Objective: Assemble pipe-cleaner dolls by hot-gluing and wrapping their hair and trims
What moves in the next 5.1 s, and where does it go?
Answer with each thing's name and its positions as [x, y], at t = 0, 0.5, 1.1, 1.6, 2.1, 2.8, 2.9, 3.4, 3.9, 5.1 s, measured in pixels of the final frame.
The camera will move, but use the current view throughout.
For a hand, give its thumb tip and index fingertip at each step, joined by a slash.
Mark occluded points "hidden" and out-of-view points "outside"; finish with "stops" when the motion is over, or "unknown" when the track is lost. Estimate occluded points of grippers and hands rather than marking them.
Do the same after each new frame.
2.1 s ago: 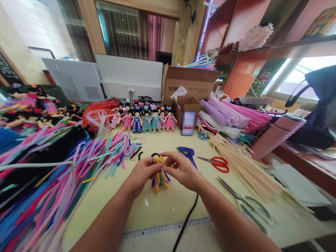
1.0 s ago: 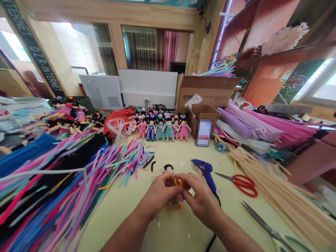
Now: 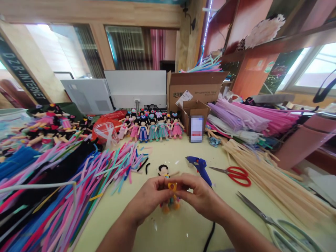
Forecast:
small yellow pipe-cleaner loop: [172, 186] [172, 186] [174, 188] [173, 185] [171, 187] [172, 188] [173, 190] [169, 178] [170, 178] [177, 181]
left hand: [180, 194]/[179, 191] [179, 195]/[179, 194] [181, 197]/[179, 197] [179, 195]/[179, 194] [175, 197]/[178, 194] [176, 196]/[178, 196] [177, 197]/[179, 196] [177, 185]/[173, 184] [180, 183]/[173, 184] [162, 169]/[162, 171]
right hand: [174, 193]/[166, 183] [176, 193]/[164, 183] [177, 193]/[167, 185] [176, 192]/[166, 181] [173, 191]/[165, 184] [173, 192]/[164, 186] [174, 191]/[165, 186] [175, 186]/[175, 183] [173, 185]/[177, 182] [183, 186]/[182, 183]

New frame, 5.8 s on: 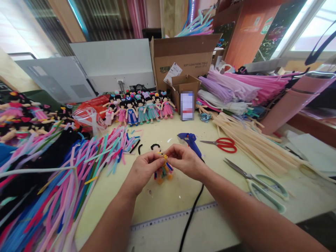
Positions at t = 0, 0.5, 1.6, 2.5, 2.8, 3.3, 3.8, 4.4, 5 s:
small yellow pipe-cleaner loop: [165, 157] [162, 152] [171, 140] [176, 136] [173, 140] [169, 143] [162, 153] [162, 153] [164, 155]
pipe-cleaner doll with multicolored striped skirt: [162, 169] [162, 169] [160, 162] [168, 163] [168, 169] [165, 175] [165, 189] [168, 190] [170, 191]
left hand: [170, 160]/[166, 164] [167, 156]/[164, 158] [164, 160]/[159, 157] [174, 166]/[169, 153] [177, 166]/[169, 153] [171, 164]/[161, 150] [168, 174]/[164, 158] [162, 161]/[162, 163] [164, 159]/[161, 165]
right hand: [166, 161]/[165, 159] [164, 156]/[169, 154] [170, 144]/[173, 144] [177, 140]/[179, 144] [174, 144]/[177, 147] [170, 147]/[173, 150] [164, 157]/[166, 160] [164, 157]/[165, 160] [165, 162]/[166, 163]

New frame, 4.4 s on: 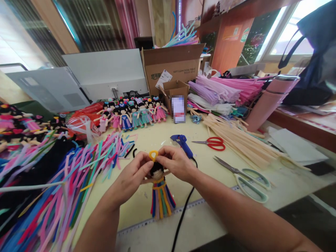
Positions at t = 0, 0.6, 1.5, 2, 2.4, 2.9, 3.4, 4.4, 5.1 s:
small yellow pipe-cleaner loop: [153, 155] [156, 157] [156, 159] [161, 155] [161, 160] [162, 162] [163, 149] [157, 156] [156, 157]
pipe-cleaner doll with multicolored striped skirt: [160, 189] [162, 190] [163, 193] [165, 188] [167, 194] [169, 196] [160, 186] [155, 176] [155, 176]
left hand: [154, 163]/[154, 164] [156, 161]/[154, 166] [156, 162]/[152, 169] [165, 175]/[159, 164] [167, 180]/[163, 164] [170, 179]/[163, 161] [159, 169]/[154, 154] [157, 160]/[155, 164] [157, 161]/[155, 165]
right hand: [155, 159]/[157, 162] [157, 163]/[158, 164] [161, 165]/[160, 167] [159, 158]/[164, 162] [160, 162]/[166, 166] [162, 165]/[169, 167] [162, 151]/[166, 155] [154, 162]/[158, 159] [158, 162]/[159, 161]

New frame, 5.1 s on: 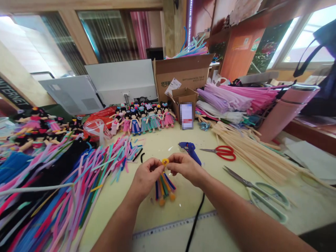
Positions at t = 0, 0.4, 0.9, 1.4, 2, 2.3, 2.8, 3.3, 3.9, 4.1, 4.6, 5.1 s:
small yellow pipe-cleaner loop: [165, 162] [165, 166] [165, 166] [167, 164] [167, 163] [161, 157] [155, 154] [152, 153] [153, 155] stops
blue hot glue gun: [189, 148] [189, 148] [189, 148] [189, 148] [189, 148] [189, 148] [190, 148] [187, 151] [183, 156] stops
left hand: [166, 167]/[163, 170] [166, 167]/[166, 165] [169, 168]/[167, 165] [169, 167]/[167, 168] [168, 165]/[168, 167] [161, 161]/[159, 161] [156, 157]/[154, 158] [155, 156]/[151, 158] [156, 156]/[153, 160] stops
right hand: [166, 167]/[167, 167] [166, 170]/[166, 172] [167, 166]/[168, 164] [169, 167]/[164, 161] [170, 163]/[164, 156] [193, 138]/[191, 132] [183, 153]/[187, 155] [177, 158]/[175, 158] [174, 163]/[175, 165] [174, 163]/[175, 165] [175, 162]/[176, 165] [174, 162]/[181, 165]

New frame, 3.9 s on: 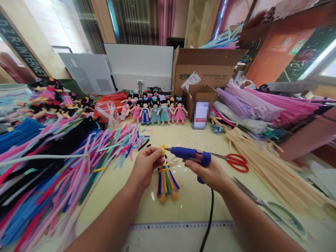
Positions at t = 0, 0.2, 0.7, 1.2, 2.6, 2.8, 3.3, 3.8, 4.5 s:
small yellow pipe-cleaner loop: [163, 149] [163, 149] [164, 149] [164, 149] [165, 149] [165, 149] [165, 148] [163, 149] [172, 152]
blue hot glue gun: [194, 156] [194, 156] [194, 155] [195, 155] [195, 155] [195, 155] [195, 155] [197, 150] [198, 149]
left hand: [166, 150]/[161, 153] [166, 150]/[161, 153] [166, 150]/[162, 153] [167, 151]/[162, 153] [167, 151]/[163, 153] [167, 151]/[163, 154] [166, 150]/[162, 154] [166, 150]/[161, 153] [177, 158]/[172, 158]
right hand: [184, 162]/[184, 164] [184, 161]/[184, 164] [185, 161]/[186, 164] [185, 161]/[191, 166] [185, 160]/[189, 165] [185, 160]/[189, 165] [185, 160]/[190, 164] [189, 154]/[189, 155] [173, 155]/[176, 158]

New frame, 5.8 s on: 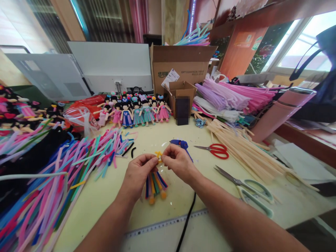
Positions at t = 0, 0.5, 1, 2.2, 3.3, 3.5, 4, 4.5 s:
small yellow pipe-cleaner loop: [159, 155] [158, 156] [157, 157] [157, 160] [158, 162] [158, 162] stops

